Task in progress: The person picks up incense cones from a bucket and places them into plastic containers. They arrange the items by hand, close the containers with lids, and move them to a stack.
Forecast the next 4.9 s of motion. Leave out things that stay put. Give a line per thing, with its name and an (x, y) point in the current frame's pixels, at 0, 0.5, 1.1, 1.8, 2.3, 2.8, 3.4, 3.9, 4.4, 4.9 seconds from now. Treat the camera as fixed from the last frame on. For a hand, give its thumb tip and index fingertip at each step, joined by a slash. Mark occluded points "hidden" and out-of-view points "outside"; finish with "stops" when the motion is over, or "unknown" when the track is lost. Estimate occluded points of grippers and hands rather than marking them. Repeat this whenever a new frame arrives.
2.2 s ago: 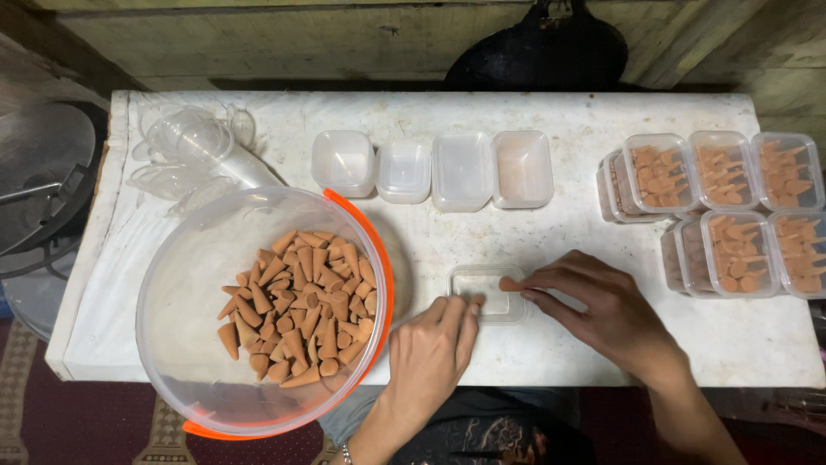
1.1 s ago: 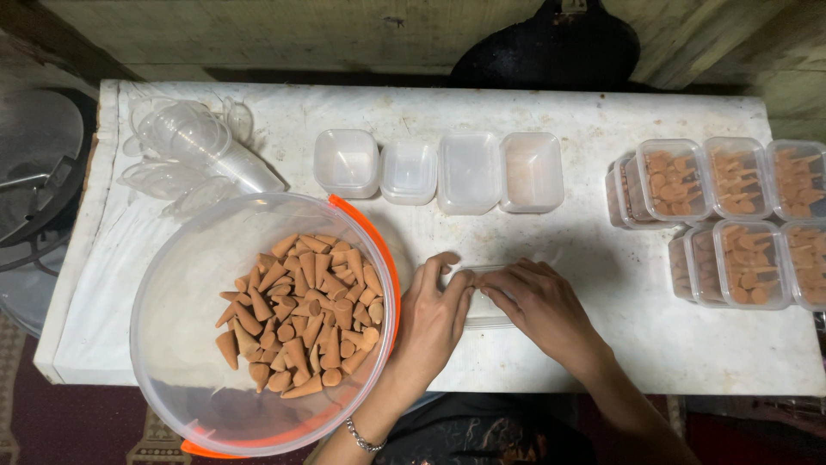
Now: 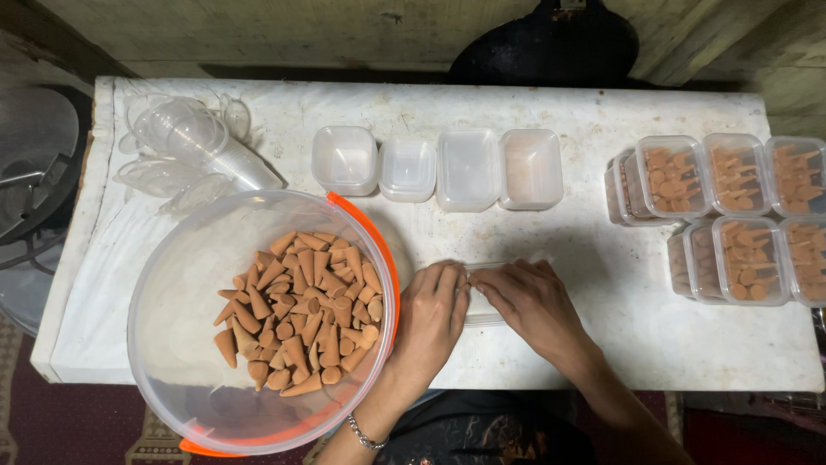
brown incense cone: hidden hidden hidden hidden hidden hidden hidden (300, 316) (363, 316) (526, 347)
brown incense cone: hidden hidden hidden hidden hidden hidden hidden (328, 275) (456, 271) (521, 281)
right hand: (481, 286)/(470, 279) (480, 283)/(472, 280) (476, 282)/(475, 277) (493, 286)/(493, 279) (373, 321)/(352, 304) (386, 276)/(366, 274) (363, 258)/(359, 279) (344, 288)/(308, 279) (461, 292)/(443, 267) (539, 286)/(524, 278)

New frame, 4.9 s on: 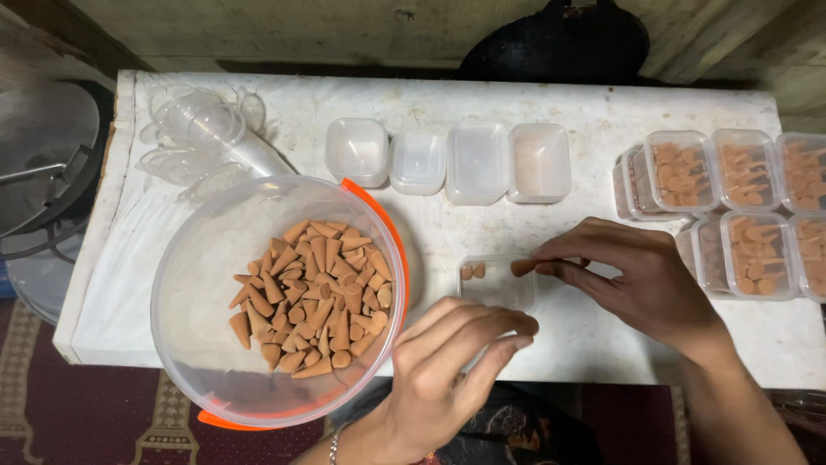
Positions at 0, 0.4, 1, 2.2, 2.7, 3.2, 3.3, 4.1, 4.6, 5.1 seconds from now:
brown incense cone: (527, 324) (503, 275) hidden (492, 268) stops
brown incense cone: (524, 266) (521, 276) (504, 269) stops
left hand: (518, 331)/(523, 327) (507, 277)/(505, 275) (497, 271)/(491, 270) (493, 271)/(489, 259) (524, 374)/(518, 338) (329, 461)/(342, 426) (297, 404)/(293, 376) (314, 325)/(311, 308) (310, 328)/(302, 321) (306, 310)/(303, 312)
right hand: (542, 272)/(527, 264) (527, 277)/(524, 275) (509, 274)/(507, 269) (512, 273)/(506, 265) (513, 275)/(514, 266) (456, 276)/(452, 267) (420, 279)/(416, 268) (377, 241)/(367, 257) (358, 249)/(349, 256) (357, 246)/(339, 243)

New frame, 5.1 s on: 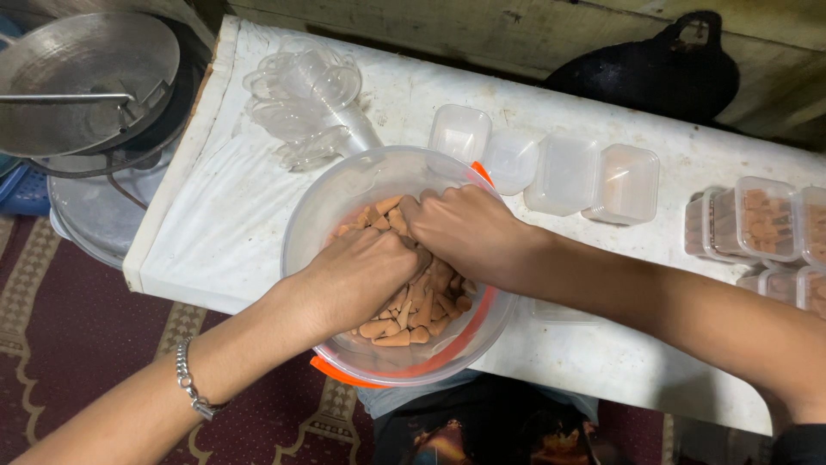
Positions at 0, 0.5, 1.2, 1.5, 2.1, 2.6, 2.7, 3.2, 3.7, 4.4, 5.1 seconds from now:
brown incense cone: hidden (407, 269) (484, 267) (625, 329) (608, 321) hidden hidden hidden (544, 289) stops
brown incense cone: hidden (458, 245) (533, 263) (636, 273) (618, 291) (568, 289) (568, 288) (561, 286) stops
left hand: (400, 278)/(394, 280) (391, 267)/(388, 274) (466, 274)/(453, 262) (600, 348)/(589, 338) (600, 327)/(597, 331) (543, 299)/(553, 290) (539, 299)/(554, 285) (531, 300)/(546, 287) (557, 312)/(554, 274) (552, 331)/(543, 261) (578, 352)/(572, 289)
right hand: (453, 226)/(435, 221) (477, 248)/(468, 246) (567, 274)/(560, 261) (652, 289)/(672, 272) (628, 299)/(622, 291) (575, 293)/(577, 305) (574, 292)/(578, 306) (568, 289)/(573, 305) (569, 296)/(568, 294) (563, 296)/(563, 299) (576, 295)/(566, 281)

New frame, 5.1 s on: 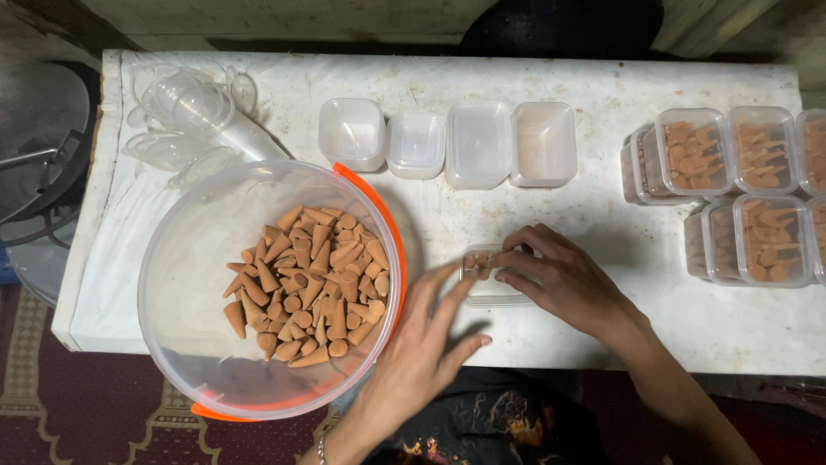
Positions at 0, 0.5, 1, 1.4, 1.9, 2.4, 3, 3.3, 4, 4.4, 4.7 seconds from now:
brown incense cone: hidden hidden hidden hidden hidden hidden hidden hidden (398, 317) (534, 319) (518, 275)
brown incense cone: hidden hidden hidden hidden hidden (316, 240) (354, 237) (351, 249) (468, 271) (552, 277) (534, 272)
left hand: (490, 341)/(476, 275) (307, 458)/(315, 435) (289, 284)/(257, 295) (301, 289)/(303, 297) (301, 282)/(309, 287) (303, 280)/(317, 295) (304, 289)/(306, 274) (302, 273)/(301, 266) (388, 335)/(403, 315) (536, 340)/(533, 321) (523, 283)/(509, 287)
right hand: (500, 275)/(487, 263) (447, 282)/(440, 269) (312, 232)/(302, 242) (337, 232)/(289, 226) (333, 238)/(294, 229) (326, 244)/(330, 238) (360, 248)/(353, 238) (346, 259)/(346, 248) (490, 280)/(485, 260) (579, 286)/(573, 271) (548, 281)/(537, 274)

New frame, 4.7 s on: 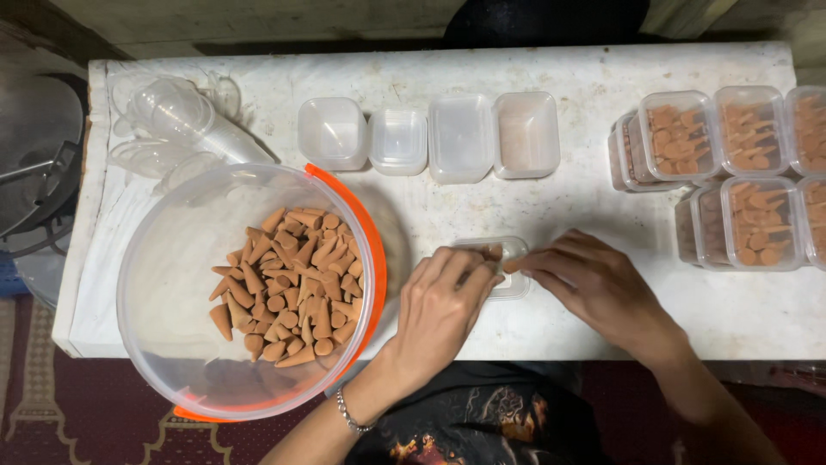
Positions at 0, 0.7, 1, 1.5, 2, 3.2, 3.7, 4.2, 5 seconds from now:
brown incense cone: (512, 265) (498, 263) stops
left hand: (499, 276)/(486, 281) (494, 269)/(483, 265) (492, 275)/(483, 266) (487, 270)/(481, 267) (486, 275)/(481, 266) (490, 273)/(483, 263) (469, 420)/(473, 397) (196, 400)/(197, 383) (244, 252)/(253, 261)
right hand: (527, 273)/(515, 266) (507, 270)/(505, 273) (504, 274)/(502, 270) (505, 273)/(503, 275) (504, 272)/(503, 273) (504, 272)/(500, 271) (514, 267)/(512, 249) (397, 280)/(388, 265) (345, 221)/(330, 231)

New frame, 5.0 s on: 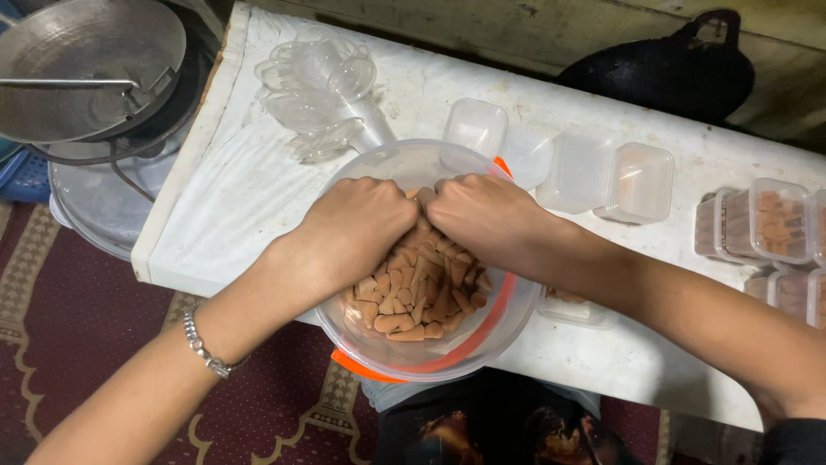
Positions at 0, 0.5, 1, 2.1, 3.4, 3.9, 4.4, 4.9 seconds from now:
brown incense cone: hidden hidden hidden (413, 285) (585, 301) (561, 299) (565, 300) (583, 298)
brown incense cone: hidden hidden hidden (467, 264) (590, 307) (574, 303) (577, 303) (598, 301)
left hand: (381, 219)/(385, 230) (387, 220)/(394, 224) (373, 227)/(375, 238) (411, 281)/(415, 279) (575, 320)/(580, 314) (550, 301)/(557, 298) (547, 316)/(559, 301) (614, 434)/(608, 413)
right hand: (475, 216)/(458, 221) (466, 214)/(458, 224) (477, 214)/(456, 209) (486, 271)/(461, 255) (605, 323)/(597, 310) (578, 304)/(576, 314) (583, 308)/(574, 311) (619, 314)/(614, 295)

